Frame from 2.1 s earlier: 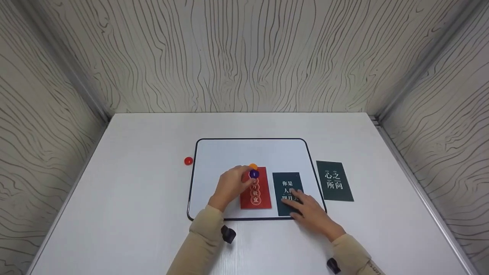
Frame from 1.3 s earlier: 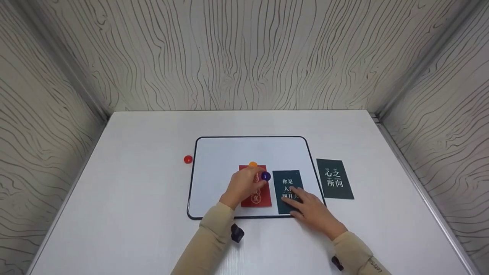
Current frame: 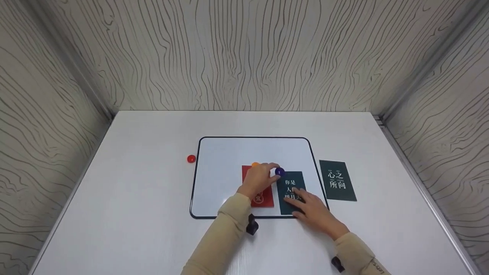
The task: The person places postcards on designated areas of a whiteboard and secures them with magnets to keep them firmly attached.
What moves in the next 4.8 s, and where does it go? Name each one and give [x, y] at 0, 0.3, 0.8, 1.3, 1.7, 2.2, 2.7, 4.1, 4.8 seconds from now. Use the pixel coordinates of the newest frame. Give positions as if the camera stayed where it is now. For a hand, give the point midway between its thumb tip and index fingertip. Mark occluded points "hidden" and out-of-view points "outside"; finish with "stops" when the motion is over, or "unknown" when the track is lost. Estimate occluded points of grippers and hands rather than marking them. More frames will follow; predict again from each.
left hand: [285, 178] [289, 178] [292, 178] [293, 177] [293, 177] [294, 177] [293, 177] [291, 187] [275, 195]

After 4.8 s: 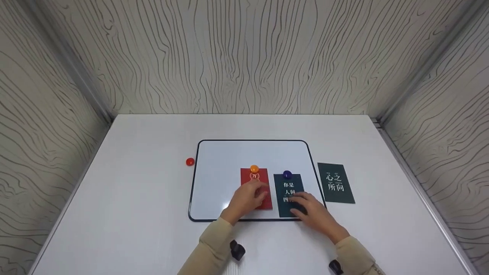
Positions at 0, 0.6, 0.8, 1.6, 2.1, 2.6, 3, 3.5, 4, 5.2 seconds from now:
left hand: [274, 197] [246, 199] [236, 200] [207, 212] [208, 217] stops
right hand: [296, 212] [298, 210] [299, 209] [304, 205] [312, 201] [320, 198] [327, 195] [338, 193] [348, 195] [349, 200]

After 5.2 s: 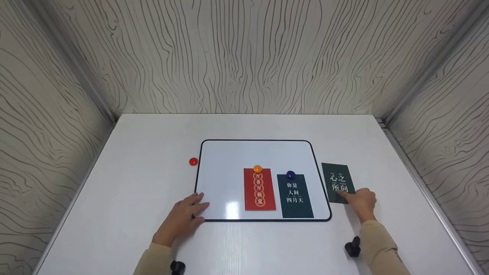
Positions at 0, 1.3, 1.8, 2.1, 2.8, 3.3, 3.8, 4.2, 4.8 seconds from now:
dark green postcard reading 心之所向: [339, 183] [340, 183] [340, 181] [340, 180] [337, 178] [331, 177] [324, 177] [316, 178] [309, 180]
right hand: [353, 201] [359, 197] [362, 196] [362, 195] [359, 193] [352, 192] [345, 191] [337, 193] [330, 193]

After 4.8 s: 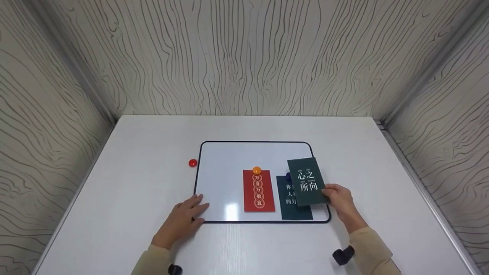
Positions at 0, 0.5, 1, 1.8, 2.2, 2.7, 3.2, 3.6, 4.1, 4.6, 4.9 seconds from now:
dark green postcard reading 心之所向: [308, 182] [300, 183] [290, 185] [275, 187] [267, 189] [261, 189] [254, 191] [247, 193] [241, 196] [236, 196] [235, 196]
right hand: [329, 195] [320, 197] [311, 198] [296, 200] [289, 201] [283, 203] [274, 205] [267, 208] [260, 210] [255, 211] [253, 210]

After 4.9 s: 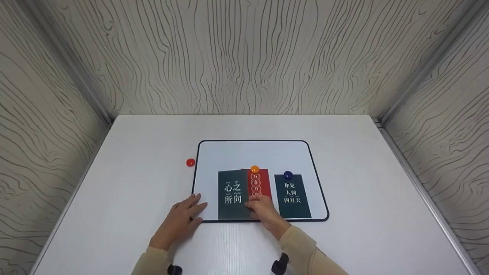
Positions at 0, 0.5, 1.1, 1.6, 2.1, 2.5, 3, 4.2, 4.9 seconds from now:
right hand: [252, 209] [250, 208] [248, 208] [246, 208] [246, 211] [244, 211] [242, 213] [243, 214] [236, 213]

